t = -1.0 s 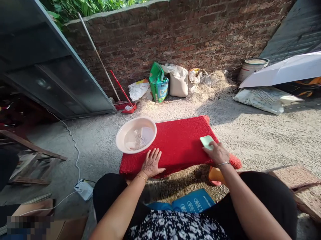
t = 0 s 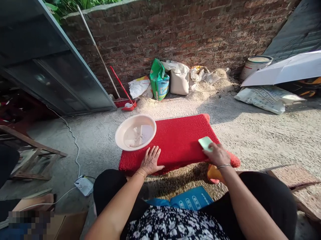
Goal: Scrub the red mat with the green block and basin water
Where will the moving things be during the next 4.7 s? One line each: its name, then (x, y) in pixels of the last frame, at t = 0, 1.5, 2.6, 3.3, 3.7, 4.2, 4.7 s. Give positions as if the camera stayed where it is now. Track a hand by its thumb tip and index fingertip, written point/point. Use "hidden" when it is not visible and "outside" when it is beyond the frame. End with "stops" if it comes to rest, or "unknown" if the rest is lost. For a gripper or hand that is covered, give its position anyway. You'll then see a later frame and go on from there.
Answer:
pale green scrubbing block: (206, 144) (172, 150) (172, 152) (191, 139) (171, 140) (220, 134) (182, 140)
right hand: (203, 149)/(209, 148) (174, 158)/(175, 154) (174, 159)/(176, 155) (189, 145)/(193, 142) (172, 146)/(174, 142) (212, 138)/(220, 138) (180, 145)/(184, 146)

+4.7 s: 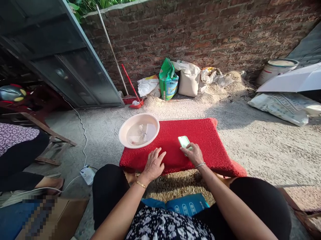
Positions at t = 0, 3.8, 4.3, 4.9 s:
pale green scrubbing block: (185, 143) hidden hidden (165, 152)
left hand: (161, 163)/(165, 152) (141, 157)/(135, 152) (142, 156)/(135, 152) (156, 162)/(156, 161)

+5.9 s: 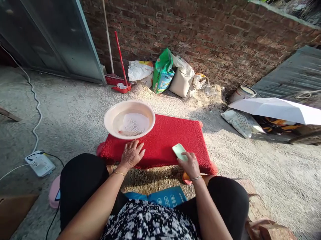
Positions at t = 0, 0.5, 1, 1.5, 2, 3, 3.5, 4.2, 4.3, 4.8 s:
pale green scrubbing block: (180, 152) (192, 163) (200, 166) (179, 150) (180, 139) (193, 141) (165, 147) (204, 153) (192, 148) (170, 140)
right hand: (179, 158)/(181, 155) (189, 168)/(194, 166) (195, 171)/(200, 172) (177, 154)/(179, 152) (178, 145)/(181, 141) (190, 145)/(195, 144) (166, 153)/(170, 148) (198, 155)/(204, 154) (188, 154)/(193, 152) (169, 147)/(173, 143)

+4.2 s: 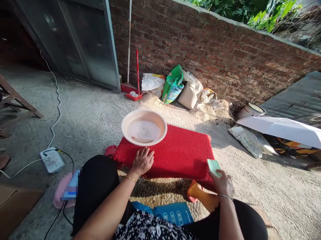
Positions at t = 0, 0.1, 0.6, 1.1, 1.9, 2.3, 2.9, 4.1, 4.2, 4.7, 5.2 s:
pale green scrubbing block: (214, 168) (202, 162) (180, 151) (212, 163) (220, 169) (170, 141) (223, 162) (197, 141) (177, 131) (208, 139) (192, 143)
right hand: (208, 169)/(214, 170) (198, 167)/(203, 165) (179, 157)/(183, 154) (207, 167)/(212, 168) (215, 170)/(220, 171) (169, 147)/(172, 144) (217, 163)/(222, 165) (194, 144)/(198, 145) (175, 136)/(178, 135) (205, 142)/(208, 144) (186, 147)/(188, 147)

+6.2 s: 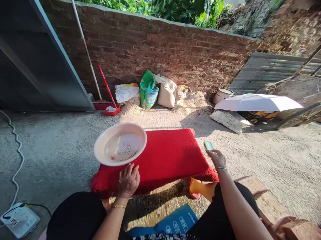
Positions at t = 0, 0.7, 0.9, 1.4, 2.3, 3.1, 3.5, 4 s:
pale green scrubbing block: (206, 145) (208, 149) (201, 145) (206, 147) (179, 152) (187, 160) (151, 166) (156, 168)
left hand: (137, 171)/(138, 166) (136, 171)/(137, 166) (136, 171)/(137, 166) (136, 171)/(138, 166) (138, 173)/(140, 167) (138, 173)/(140, 168) (134, 173)/(138, 171) (127, 175)/(132, 174)

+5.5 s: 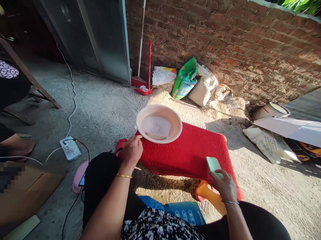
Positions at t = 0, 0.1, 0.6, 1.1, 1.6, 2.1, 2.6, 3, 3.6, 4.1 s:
pale green scrubbing block: (214, 167) (194, 162) (145, 149) (189, 158) (221, 169) (200, 164) (242, 179) (202, 160) (233, 166) (221, 161)
left hand: (138, 140)/(142, 138) (136, 138)/(139, 135) (133, 137)/(135, 134) (136, 138)/(139, 135) (148, 144)/(152, 143) (170, 162)/(172, 154) (170, 158)/(171, 150) stops
right hand: (208, 171)/(213, 172) (192, 170)/(196, 168) (145, 159)/(148, 153) (188, 166)/(191, 163) (215, 173)/(220, 175) (199, 172)/(203, 169) (236, 180)/(242, 183) (200, 167)/(204, 163) (228, 171)/(231, 170) (219, 166)/(222, 165)

